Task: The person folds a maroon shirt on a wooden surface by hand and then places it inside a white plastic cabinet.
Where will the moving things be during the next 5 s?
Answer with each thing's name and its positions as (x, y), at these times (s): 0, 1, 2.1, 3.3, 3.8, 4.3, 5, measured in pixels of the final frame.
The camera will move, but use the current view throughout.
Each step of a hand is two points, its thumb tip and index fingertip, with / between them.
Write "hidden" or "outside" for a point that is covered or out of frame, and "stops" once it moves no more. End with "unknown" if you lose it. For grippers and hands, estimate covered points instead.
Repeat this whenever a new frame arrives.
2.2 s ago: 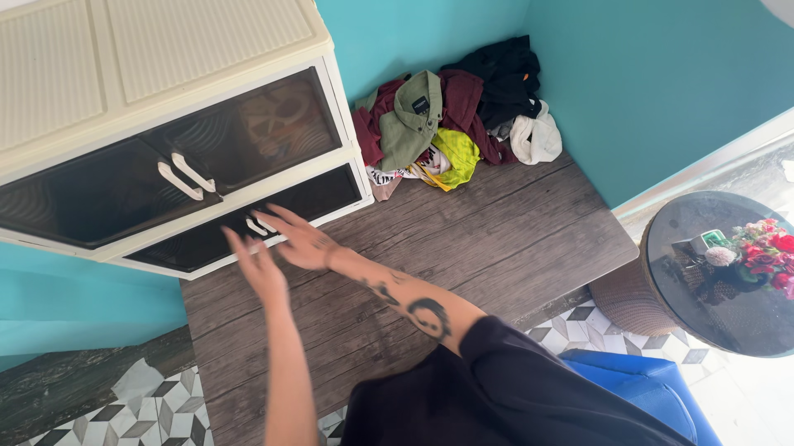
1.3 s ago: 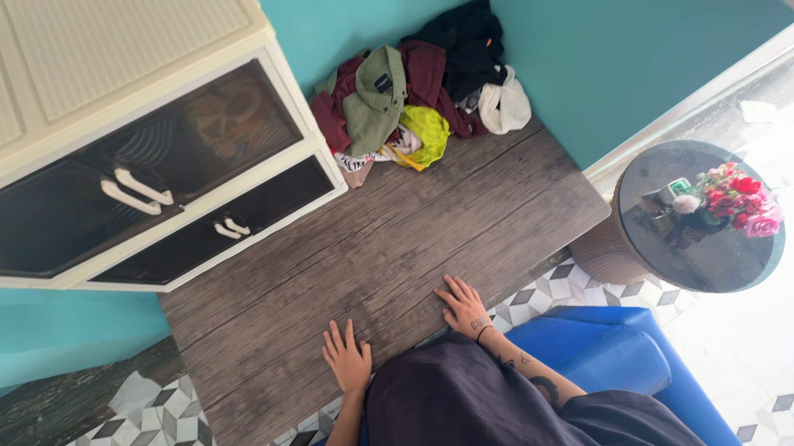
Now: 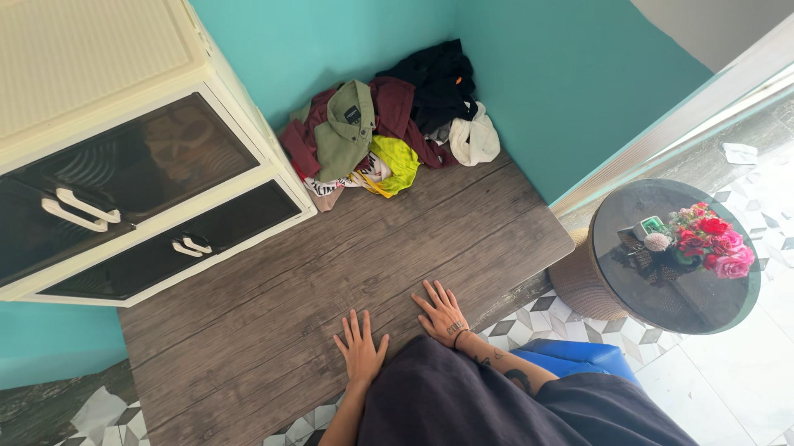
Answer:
maroon T-shirt: (399, 115) (399, 115) (399, 115) (399, 115) (404, 109) (426, 160) (412, 315)
left hand: (386, 335)/(363, 311) (377, 324)/(358, 307) (388, 324)/(360, 302) (390, 324)/(360, 305) (391, 322)/(363, 302) (391, 321)/(363, 300) (391, 305)/(366, 283)
right hand: (418, 316)/(412, 294) (414, 312)/(414, 287) (417, 311)/(419, 287) (415, 284)/(419, 279) (393, 134)/(398, 124) (464, 160)/(457, 146) (419, 314)/(416, 294)

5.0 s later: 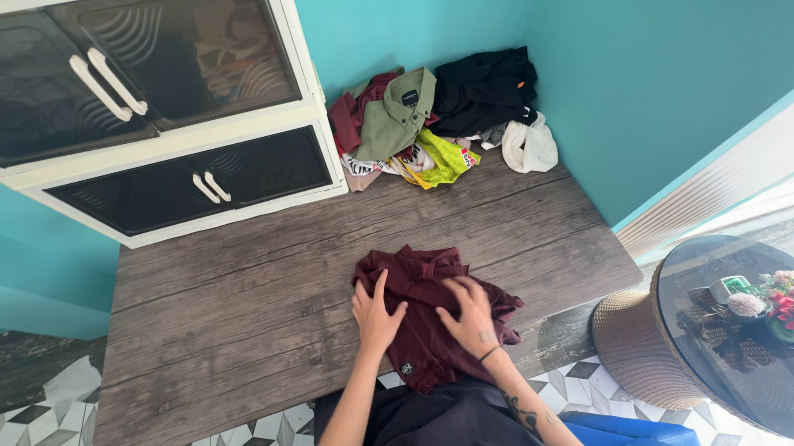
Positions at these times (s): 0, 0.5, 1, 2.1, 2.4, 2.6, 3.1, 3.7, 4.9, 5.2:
maroon T-shirt: (428, 310) (431, 288) (372, 239) (385, 274) (385, 269) (386, 268) (391, 278) (384, 261) (384, 229) (383, 232)
left hand: (403, 304)/(381, 270) (379, 284)/(371, 264) (366, 305)/(359, 283) (326, 327)/(315, 307) (371, 341)/(351, 322) (370, 338)/(341, 308) (325, 307)/(322, 296) (247, 283)/(237, 265) (288, 309)/(274, 291) (337, 288)/(309, 260)
right hand: (436, 312)/(437, 287) (459, 248)/(462, 233) (403, 298)/(403, 266) (472, 291)/(472, 263) (459, 293)/(456, 280) (461, 290)/(457, 280) (471, 265)/(471, 260) (494, 221)/(495, 201) (506, 274)/(508, 253) (459, 270)/(465, 231)

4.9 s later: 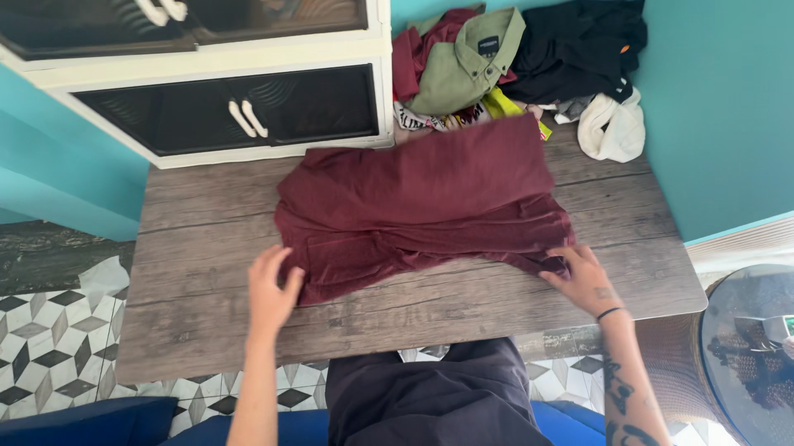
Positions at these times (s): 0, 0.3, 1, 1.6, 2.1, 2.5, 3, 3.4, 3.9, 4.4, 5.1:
maroon T-shirt: (419, 211) (416, 215) (414, 232) (412, 249) (418, 239) (417, 237) (420, 236) (419, 249) stops
left hand: (300, 273)/(288, 252) (355, 256)/(329, 222) (351, 310)/(336, 286) (340, 369)/(339, 357) (321, 268)/(317, 263) (311, 269)/(285, 252) (305, 287)/(296, 288) (298, 328)/(287, 322) (296, 320)/(284, 314) (346, 304)/(340, 290) (416, 323)/(412, 287)
right hand: (543, 279)/(550, 255) (490, 262)/(505, 220) (523, 293)/(515, 274) (539, 322)/(537, 305) (538, 272)/(544, 278) (539, 238)/(549, 227) (551, 261)/(567, 256) (564, 282)/(572, 281) (553, 278)/(567, 278) (495, 293)/(498, 276) (600, 284)/(622, 253)

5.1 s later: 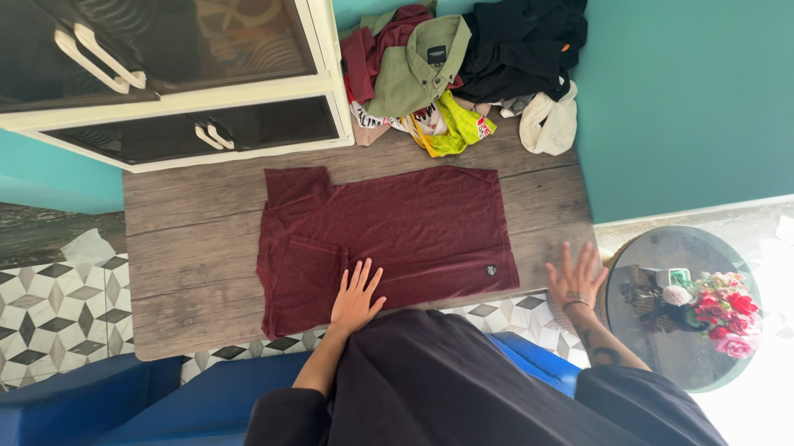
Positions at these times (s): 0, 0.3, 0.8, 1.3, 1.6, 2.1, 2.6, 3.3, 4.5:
maroon T-shirt: (387, 242) (387, 242) (387, 242) (387, 242) (385, 240) (392, 234) (379, 227) (387, 238) (385, 244)
left hand: (386, 299)/(382, 269) (388, 297)/(382, 267) (394, 298)/(392, 289) (377, 278)/(382, 267) (295, 194)/(293, 182) (283, 180)/(279, 172) (267, 184)/(262, 175) (285, 247)/(285, 230) (286, 248)/(273, 233)
right hand: (539, 262)/(560, 235) (467, 258)/(470, 239) (403, 294)/(404, 290) (408, 250)/(408, 248) (467, 184)/(471, 168) (479, 167)/(479, 160) (496, 168)/(493, 161) (497, 212)/(494, 200) (490, 209)/(499, 196)

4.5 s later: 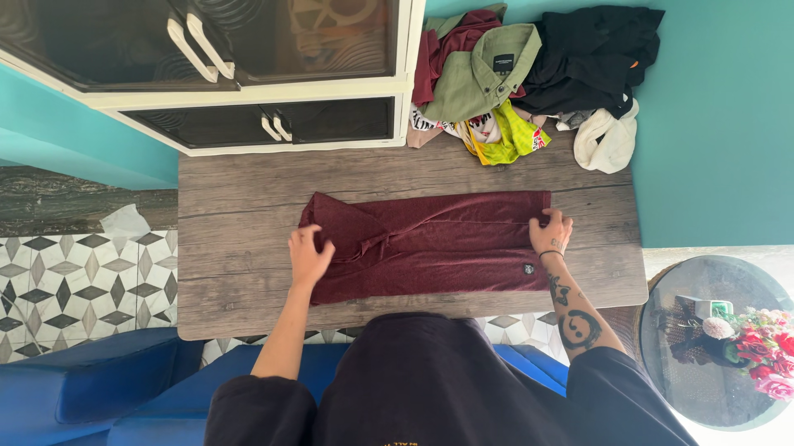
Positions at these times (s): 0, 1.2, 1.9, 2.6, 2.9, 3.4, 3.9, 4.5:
left hand: (330, 242)/(319, 227) (302, 215)/(305, 218) (322, 248)/(312, 239) (321, 259)/(322, 248) (315, 251)/(315, 243) (336, 243)/(334, 231) (373, 254)/(360, 226) (385, 254)/(371, 226)
right hand: (532, 219)/(543, 207) (554, 206)/(561, 204) (533, 219)/(547, 208) (364, 246)/(363, 250) (375, 235)/(372, 239) (430, 235)/(424, 233) (406, 257)/(413, 228) (499, 239)/(512, 213)

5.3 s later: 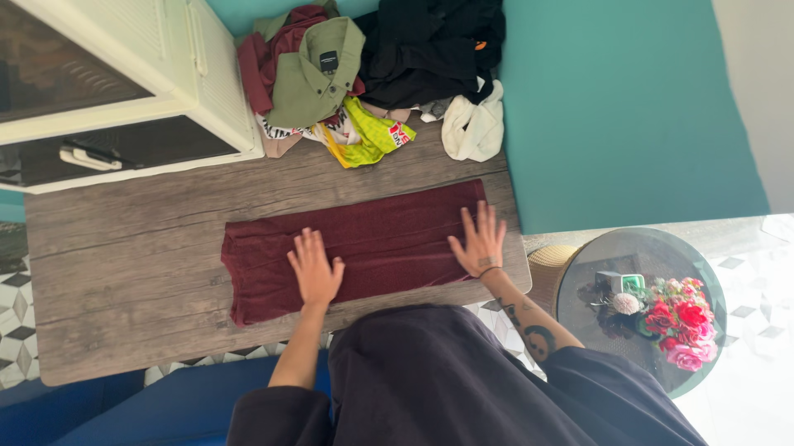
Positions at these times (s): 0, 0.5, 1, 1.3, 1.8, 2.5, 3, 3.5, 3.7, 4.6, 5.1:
maroon T-shirt: (360, 250) (360, 250) (357, 253) (342, 252) (331, 261) (345, 254) (340, 251) (342, 251) (338, 252) (333, 257) (333, 257)
left hand: (337, 258)/(313, 231) (383, 252)/(376, 229) (394, 241)/(390, 221) (437, 208)/(436, 201) (449, 195)/(451, 182) (448, 193)/(454, 186) (361, 209)/(367, 201) (356, 201)/(354, 199) (343, 217)/(331, 203) (385, 289)/(387, 256) (410, 297)/(416, 271)
right hand: (450, 235)/(467, 205) (418, 247)/(418, 219) (480, 257)/(500, 243) (473, 258)/(487, 251) (468, 266)/(480, 255) (446, 276)/(457, 269) (377, 291)/(387, 285) (362, 291)/(372, 284) (355, 310)/(363, 296) (392, 249)/(406, 219) (380, 224)/(390, 193)

